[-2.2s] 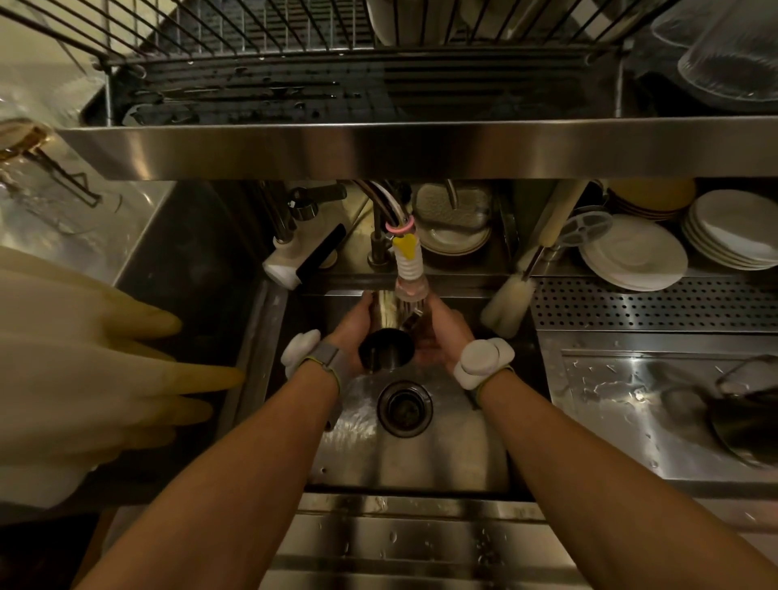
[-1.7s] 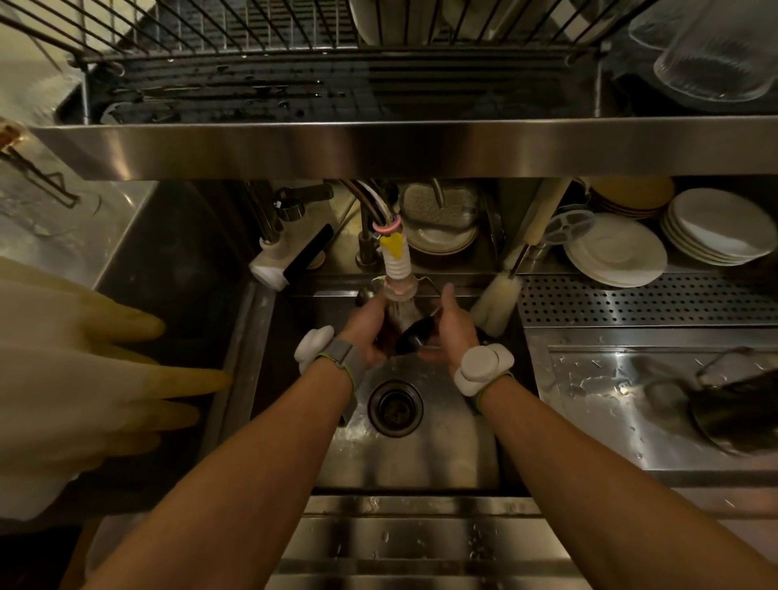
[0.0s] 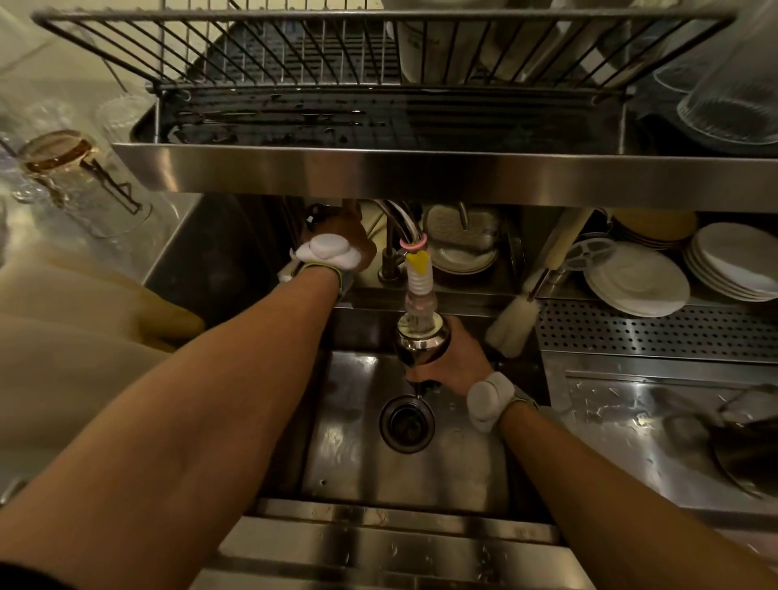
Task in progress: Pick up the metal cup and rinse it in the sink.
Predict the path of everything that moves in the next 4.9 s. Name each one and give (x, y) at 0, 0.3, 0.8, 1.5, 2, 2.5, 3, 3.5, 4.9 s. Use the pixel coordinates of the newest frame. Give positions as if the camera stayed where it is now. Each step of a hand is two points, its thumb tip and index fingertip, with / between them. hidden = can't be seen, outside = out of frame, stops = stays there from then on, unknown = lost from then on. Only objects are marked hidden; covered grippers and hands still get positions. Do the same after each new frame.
small steel cup: (422, 342) (420, 342) (428, 340) (416, 355) (418, 369) (415, 394) (414, 370) (413, 376) (406, 398)
left hand: (370, 232)/(351, 208) (370, 244)/(350, 213) (373, 289)/(351, 250) (404, 336)/(411, 334) (410, 328)/(420, 343) (415, 338)/(431, 366) (394, 325)/(432, 345) (376, 321)/(415, 349) (390, 341)/(414, 371)
right hand: (406, 379)/(433, 321) (403, 380)/(431, 322) (402, 375)/(437, 326) (415, 345)/(430, 333) (419, 337)/(417, 339) (414, 346)/(411, 360) (419, 335)/(415, 338) (439, 327)/(414, 351) (411, 338)/(402, 367)

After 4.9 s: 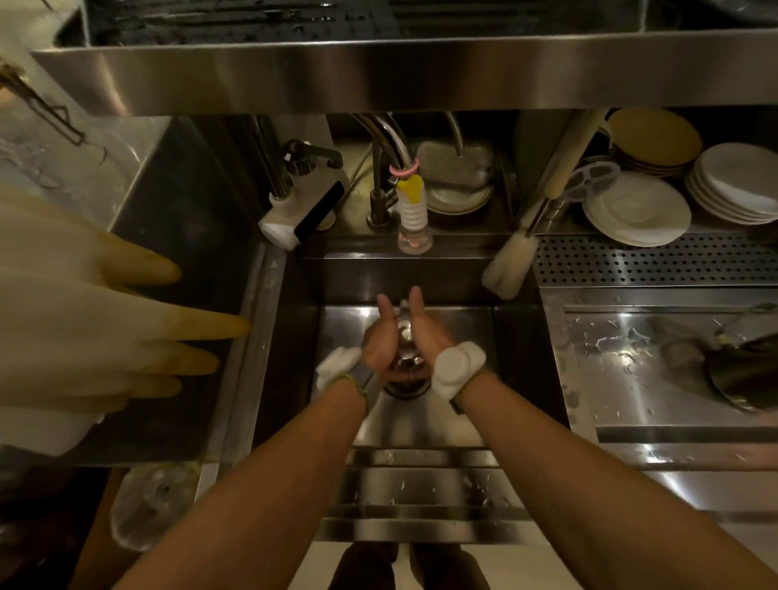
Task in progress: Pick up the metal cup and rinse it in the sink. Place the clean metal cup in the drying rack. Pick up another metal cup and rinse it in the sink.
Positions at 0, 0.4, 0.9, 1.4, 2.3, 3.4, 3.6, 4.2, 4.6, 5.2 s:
small steel cup: (405, 341) (396, 324) (408, 309) (232, 20) outside outside outside outside outside outside
left hand: (385, 283)/(411, 315) (366, 272)/(400, 328) (377, 316)/(389, 277) (146, 34)/outside outside outside outside outside (732, 204)/(644, 142) outside/(742, 326)
right hand: (406, 279)/(399, 311) (379, 351)/(402, 309) (393, 366)/(409, 265) (203, 201)/outside outside outside outside outside (724, 250)/(665, 252) outside

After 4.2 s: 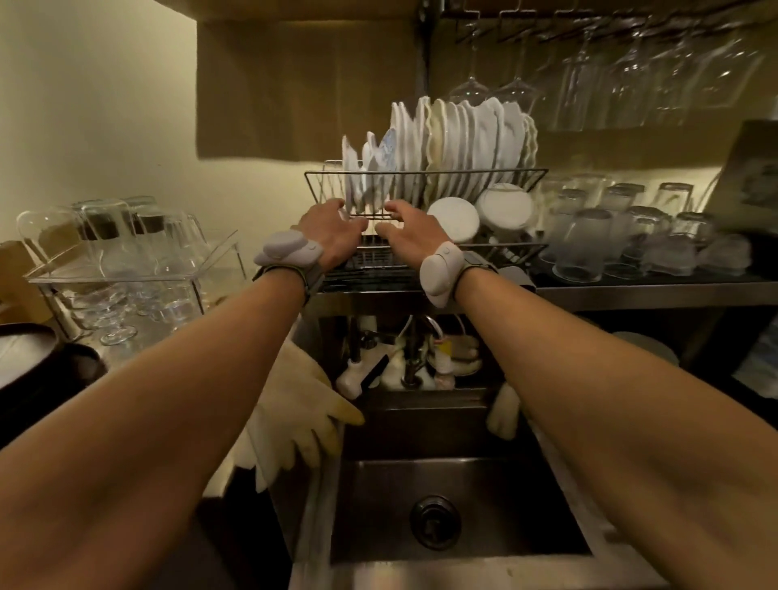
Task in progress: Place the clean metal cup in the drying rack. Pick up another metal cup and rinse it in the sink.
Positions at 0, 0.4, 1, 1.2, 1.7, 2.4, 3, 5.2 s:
steel pitcher cup with handle: (689, 461) (689, 461) (689, 461) (689, 461) (690, 441) (640, 431) (476, 423) (434, 410)
left hand: (364, 216)/(346, 206) (541, 327)/(520, 315) (664, 424)/(640, 421) (674, 421)/(658, 417) (663, 431)/(656, 436) (646, 455)/(617, 416) (500, 456)/(454, 401) (386, 345)/(360, 345)
right hand: (376, 221)/(382, 204) (544, 339)/(537, 347) (675, 427)/(666, 414) (678, 429)/(684, 406) (701, 452)/(672, 394) (647, 441)/(631, 416) (489, 438)/(472, 384) (425, 423)/(435, 394)

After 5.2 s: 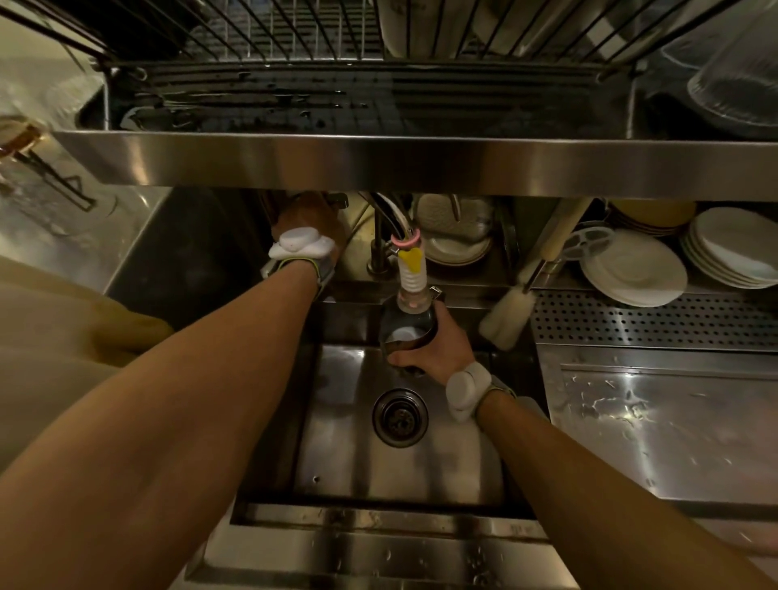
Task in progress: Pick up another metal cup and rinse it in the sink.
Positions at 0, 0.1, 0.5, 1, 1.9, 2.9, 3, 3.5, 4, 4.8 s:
steel pitcher cup with handle: (408, 332) (408, 330) (409, 330) (415, 338) (405, 345) (411, 342) (408, 346) (433, 341) (447, 339) (401, 349)
right hand: (388, 357)/(414, 308) (389, 357)/(414, 308) (390, 362)/(415, 310) (392, 366)/(420, 312) (388, 372)/(411, 320) (392, 379)/(417, 317) (390, 383)/(413, 316) (425, 377)/(429, 316) (446, 370)/(440, 304) (389, 384)/(407, 323)

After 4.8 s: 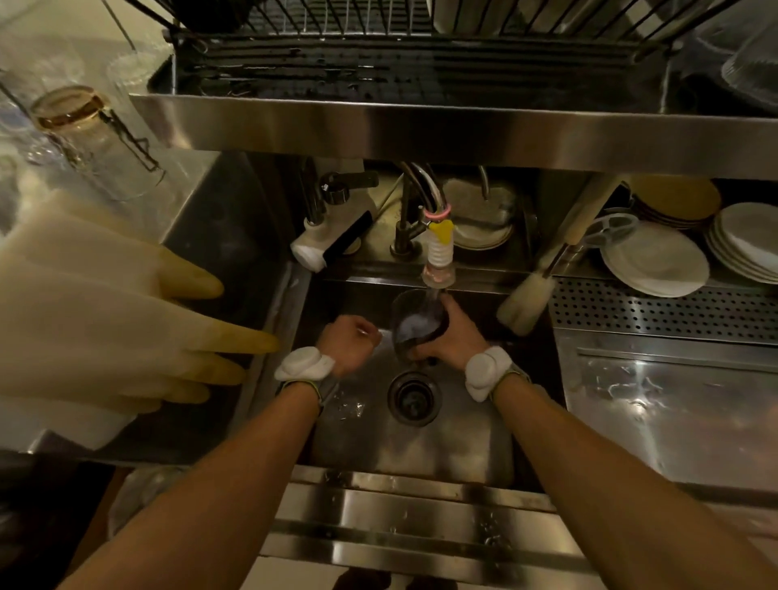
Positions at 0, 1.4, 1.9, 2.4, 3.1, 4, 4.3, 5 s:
steel pitcher cup with handle: (419, 324) (425, 309) (432, 317) (427, 318) (454, 320) (435, 315) (429, 318) (407, 317)
right hand: (406, 357)/(424, 301) (410, 335)/(428, 286) (417, 348)/(431, 293) (420, 347)/(432, 293) (442, 345)/(452, 289) (426, 347)/(438, 296) (420, 351)/(435, 299) (394, 351)/(412, 294)

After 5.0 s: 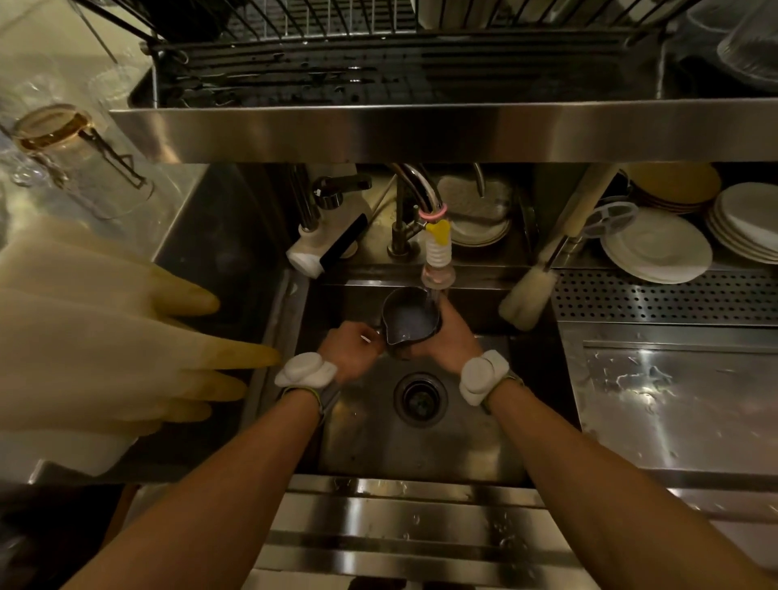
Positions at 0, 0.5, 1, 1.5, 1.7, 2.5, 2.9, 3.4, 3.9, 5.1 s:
steel pitcher cup with handle: (411, 319) (427, 314) (434, 308) (428, 312) (430, 311) (475, 307) (478, 296) (442, 318) (434, 312) (446, 302)
left hand: (382, 340)/(382, 341) (389, 339)/(390, 340) (390, 336)/(390, 337) (394, 339)/(395, 340) (391, 338)/(391, 338) (401, 330)/(400, 332) (398, 329)/(396, 332) (390, 342)/(389, 344) (450, 349)/(420, 290) (463, 335)/(430, 278)
right hand: (400, 354)/(416, 296) (417, 345)/(437, 293) (419, 340)/(438, 288) (417, 342)/(435, 288) (416, 342)/(435, 288) (471, 346)/(460, 283) (486, 335)/(460, 275) (433, 342)/(443, 287) (438, 336)/(438, 296) (500, 341)/(493, 333)

